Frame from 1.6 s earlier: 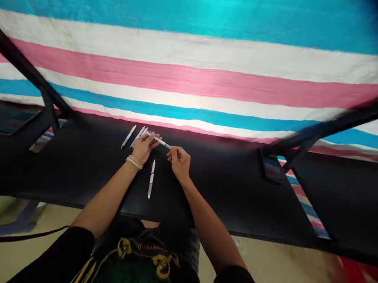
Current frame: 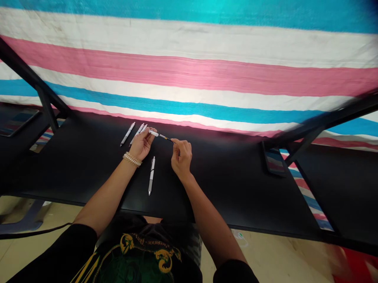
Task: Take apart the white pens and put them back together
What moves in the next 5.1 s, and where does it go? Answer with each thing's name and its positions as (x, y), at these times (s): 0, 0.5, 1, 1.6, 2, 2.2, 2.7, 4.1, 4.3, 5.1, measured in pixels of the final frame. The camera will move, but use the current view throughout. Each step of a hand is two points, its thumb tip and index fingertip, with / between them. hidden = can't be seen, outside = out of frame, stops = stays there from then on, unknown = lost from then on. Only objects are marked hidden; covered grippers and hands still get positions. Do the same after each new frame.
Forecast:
white pen with grey grip: (158, 135) (162, 139) (162, 140) (163, 141) (162, 141) (162, 140) (161, 140) hidden (143, 138) (140, 139)
white pen with grey grip: (151, 175) (151, 175) (151, 175) (151, 175) (151, 175) (151, 175) (151, 175) (151, 175) (152, 176) (159, 149)
left hand: (148, 128)/(150, 128) (157, 132)/(156, 132) stops
right hand: (176, 144)/(170, 140) (173, 148)/(170, 137) (173, 145)/(173, 140) (172, 147)/(172, 142) (171, 145)/(175, 139) (170, 146)/(177, 139) (170, 147)/(174, 140) (155, 163)/(154, 157) (149, 182)/(150, 181) (160, 153)/(161, 149)

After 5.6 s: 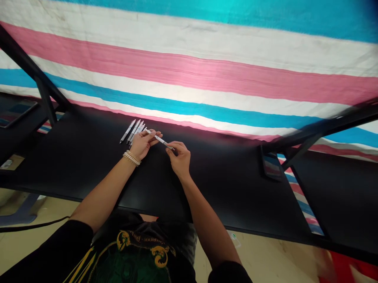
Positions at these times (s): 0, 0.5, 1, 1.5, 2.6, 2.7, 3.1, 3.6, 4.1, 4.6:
white pen with grey grip: (162, 141) (162, 140) (163, 141) (161, 136) (164, 141) (163, 141) (163, 142) (159, 142) (147, 146) (151, 147)
left hand: (157, 131)/(155, 132) (156, 130)/(155, 132) (157, 132)/(156, 132) (149, 129)/(149, 129) (158, 132)/(157, 133) (158, 132)/(156, 133) (158, 133)/(157, 133) (155, 129)/(154, 131) (142, 125)/(145, 131) (157, 139)/(153, 136)
right hand: (168, 145)/(168, 143) (169, 145)/(169, 141) (167, 146)/(168, 140) (178, 142)/(175, 140) (171, 145)/(176, 139) (171, 145)/(175, 140) (173, 144)/(176, 140) (169, 145)/(172, 141) stops

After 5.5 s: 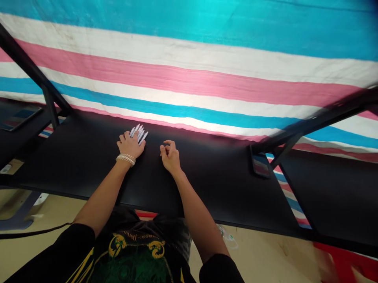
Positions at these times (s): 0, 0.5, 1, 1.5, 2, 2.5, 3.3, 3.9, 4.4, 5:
white pen with grey grip: hidden (154, 163) (152, 171) (154, 171) stops
white pen with grey grip: (142, 139) (156, 164) (154, 174) (155, 172) (155, 173) (160, 173) (160, 171) (165, 180) (160, 155) (157, 142)
bunch of white pens: (136, 135) (148, 159) (148, 165) (149, 164) (149, 166) (152, 166) (151, 167) (150, 170) stops
left hand: (144, 140)/(137, 132) (155, 166)/(147, 155) (154, 185)/(149, 163) (160, 189)/(159, 165) (161, 187)/(157, 164) (165, 187)/(161, 164) (165, 187)/(158, 161) (153, 149)/(146, 154) (155, 138)/(158, 138) (148, 132)/(150, 134)
right hand: (162, 146)/(163, 142) (162, 146)/(163, 143) (162, 148)/(160, 144) (154, 151)/(149, 142) (153, 150)/(149, 148) (159, 146)/(156, 144) (161, 161)/(163, 160) (165, 171)/(165, 168) (157, 149)/(160, 147) (162, 146)/(162, 142)

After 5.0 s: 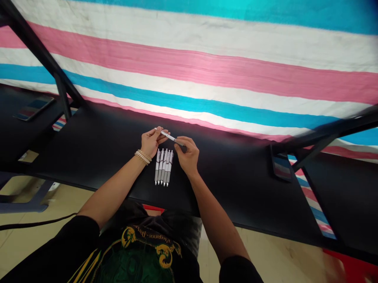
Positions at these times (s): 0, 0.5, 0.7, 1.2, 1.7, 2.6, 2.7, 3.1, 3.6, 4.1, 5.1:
white pen with grey grip: (171, 138) (172, 137) (172, 137) (170, 137) (169, 134) (170, 137) (170, 137) (169, 137) (168, 137) (152, 145) (152, 144)
left hand: (162, 127)/(164, 129) (161, 126)/(163, 128) (161, 126)/(163, 128) (162, 126)/(163, 128) (155, 124)/(158, 126) (161, 126)/(162, 129) (160, 126)/(162, 129) (159, 125)/(161, 128) (159, 125)/(161, 128) (145, 123)/(148, 128) (144, 124)/(149, 128)
right hand: (176, 143)/(177, 138) (178, 142)/(178, 138) (178, 142)/(178, 139) (178, 144)/(175, 136) (187, 141)/(180, 136) (179, 143)/(184, 133) (179, 142)/(185, 133) (178, 143)/(181, 137) (176, 144)/(178, 138) (173, 145)/(175, 141) (177, 144)/(176, 144)

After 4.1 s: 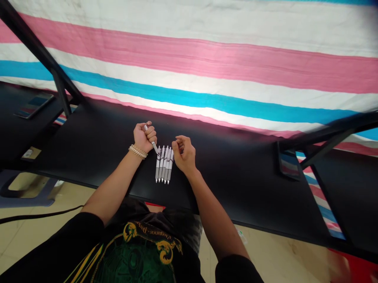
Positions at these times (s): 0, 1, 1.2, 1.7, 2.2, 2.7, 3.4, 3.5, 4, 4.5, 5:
white pen with grey grip: (152, 142) (153, 142) (158, 142) (183, 136) (184, 138) stops
black smartphone: (288, 164) (288, 164) (288, 164) (288, 164) (288, 164) (294, 165) (289, 157) (289, 157) (288, 155) (291, 161) (291, 161)
left hand: (145, 120)/(148, 125) (144, 120)/(149, 125) (142, 117)/(153, 125) (161, 123)/(162, 129) (160, 124)/(159, 130) (159, 125)/(157, 131) (159, 124)/(156, 130) (159, 124)/(157, 130) (160, 124)/(157, 130) (161, 126)/(157, 133) (163, 127)/(157, 135)
right hand: (174, 142)/(176, 138) (178, 141)/(177, 141) (170, 146)/(171, 141) (181, 142)/(179, 139) (181, 145)/(186, 139) (285, 163)/(301, 166) (276, 156)/(301, 156) (276, 156)/(301, 157) (274, 157)/(306, 158) (217, 151)/(221, 145) (180, 140)/(180, 135)

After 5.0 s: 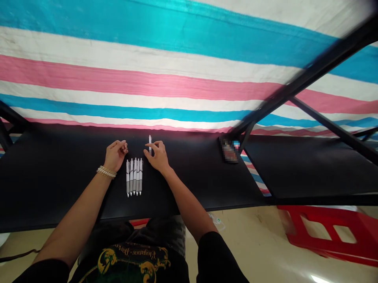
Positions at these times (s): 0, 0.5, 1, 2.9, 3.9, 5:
white pen with grey grip: (141, 176) (141, 176) (141, 176) (141, 176) (152, 173) (134, 145)
left hand: (126, 141)/(121, 149) (127, 142)/(122, 149) (125, 140)/(121, 149) (119, 138)/(122, 147) (126, 140)/(127, 148) (120, 137)/(124, 138)
right hand: (146, 150)/(146, 145) (152, 149)/(149, 147) (153, 149)/(150, 146) outside (146, 185)/(146, 185) (139, 147)/(136, 146)

